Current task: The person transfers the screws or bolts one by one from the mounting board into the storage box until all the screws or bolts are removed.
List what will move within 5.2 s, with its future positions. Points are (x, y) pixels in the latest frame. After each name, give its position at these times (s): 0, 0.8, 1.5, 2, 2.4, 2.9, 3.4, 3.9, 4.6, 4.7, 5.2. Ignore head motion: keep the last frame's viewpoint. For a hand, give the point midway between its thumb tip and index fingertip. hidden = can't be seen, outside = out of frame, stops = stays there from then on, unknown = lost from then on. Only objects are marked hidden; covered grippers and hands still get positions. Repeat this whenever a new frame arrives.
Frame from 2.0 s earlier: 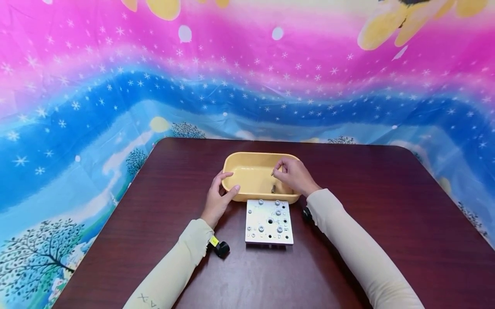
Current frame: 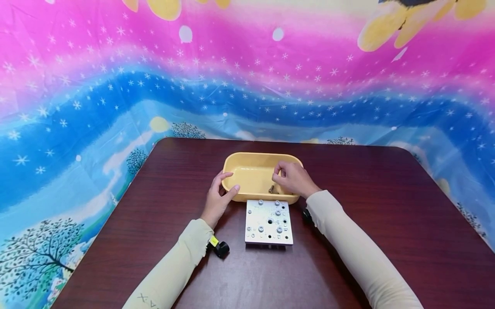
small metal screw: (253, 235) (253, 235) (253, 235) hidden hidden hidden (253, 234) (253, 220) (264, 188) (265, 186) (269, 178)
right hand: (278, 176) (272, 178) (258, 224) (258, 236) (256, 236) (255, 235) (255, 231) (257, 215) (268, 181) (270, 179) (274, 172)

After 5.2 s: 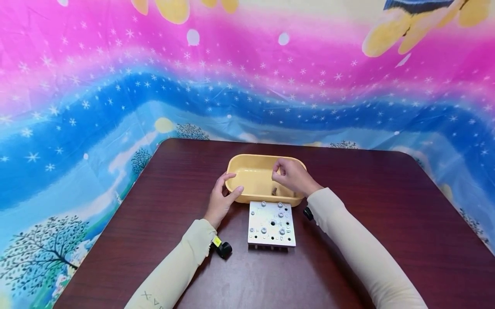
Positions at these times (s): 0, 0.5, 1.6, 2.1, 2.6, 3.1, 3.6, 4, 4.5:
right hand: (278, 174) (278, 175) (276, 172) (271, 195) (260, 221) (257, 232) (255, 230) (255, 231) (256, 225)

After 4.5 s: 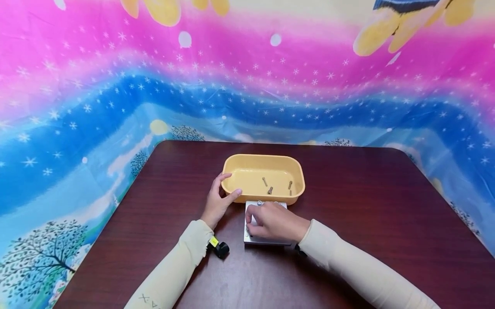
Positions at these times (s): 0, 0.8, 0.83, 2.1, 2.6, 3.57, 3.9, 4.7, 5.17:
small metal screw: (248, 228) (260, 197) (261, 195) (266, 188) stops
right hand: (252, 225) (265, 192) (266, 191) (274, 179) (273, 179) (253, 208) (251, 214) (252, 214) (254, 208)

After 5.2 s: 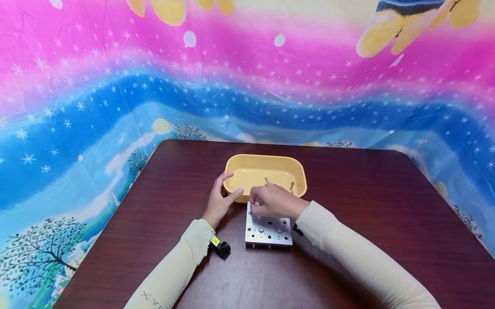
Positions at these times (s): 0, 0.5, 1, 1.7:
small metal screw: (251, 210) (257, 200) (266, 189) (279, 182)
right hand: (256, 207) (262, 196) (272, 187) (284, 180)

